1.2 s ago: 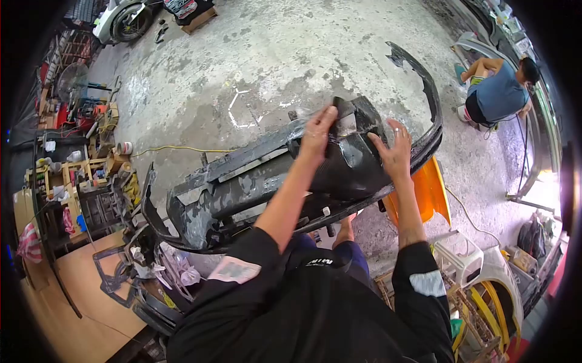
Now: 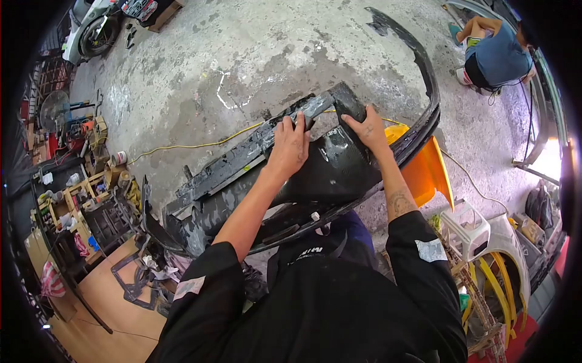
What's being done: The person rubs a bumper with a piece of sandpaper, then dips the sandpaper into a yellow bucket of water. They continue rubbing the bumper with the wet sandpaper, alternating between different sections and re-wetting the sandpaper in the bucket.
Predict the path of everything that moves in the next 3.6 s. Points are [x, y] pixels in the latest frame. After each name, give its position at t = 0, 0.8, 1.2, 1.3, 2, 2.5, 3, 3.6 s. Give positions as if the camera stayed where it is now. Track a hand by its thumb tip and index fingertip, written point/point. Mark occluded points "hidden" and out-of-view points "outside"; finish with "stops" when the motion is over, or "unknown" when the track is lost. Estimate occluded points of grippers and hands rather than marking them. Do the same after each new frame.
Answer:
dark piece of sandpaper: [294, 119] [318, 98] [323, 79] [326, 86] [313, 81] [287, 85] [312, 99] [276, 134]
black car bumper: [302, 179] [304, 176] [307, 175] [310, 175] [307, 175] [297, 176] [293, 174] [289, 175]
left hand: [308, 133]/[301, 114] [326, 105]/[320, 96] [328, 93]/[319, 78] [331, 97]/[322, 83] [318, 95]/[312, 84] [292, 93]/[284, 77] [309, 113]/[318, 97] [278, 137]/[289, 121]

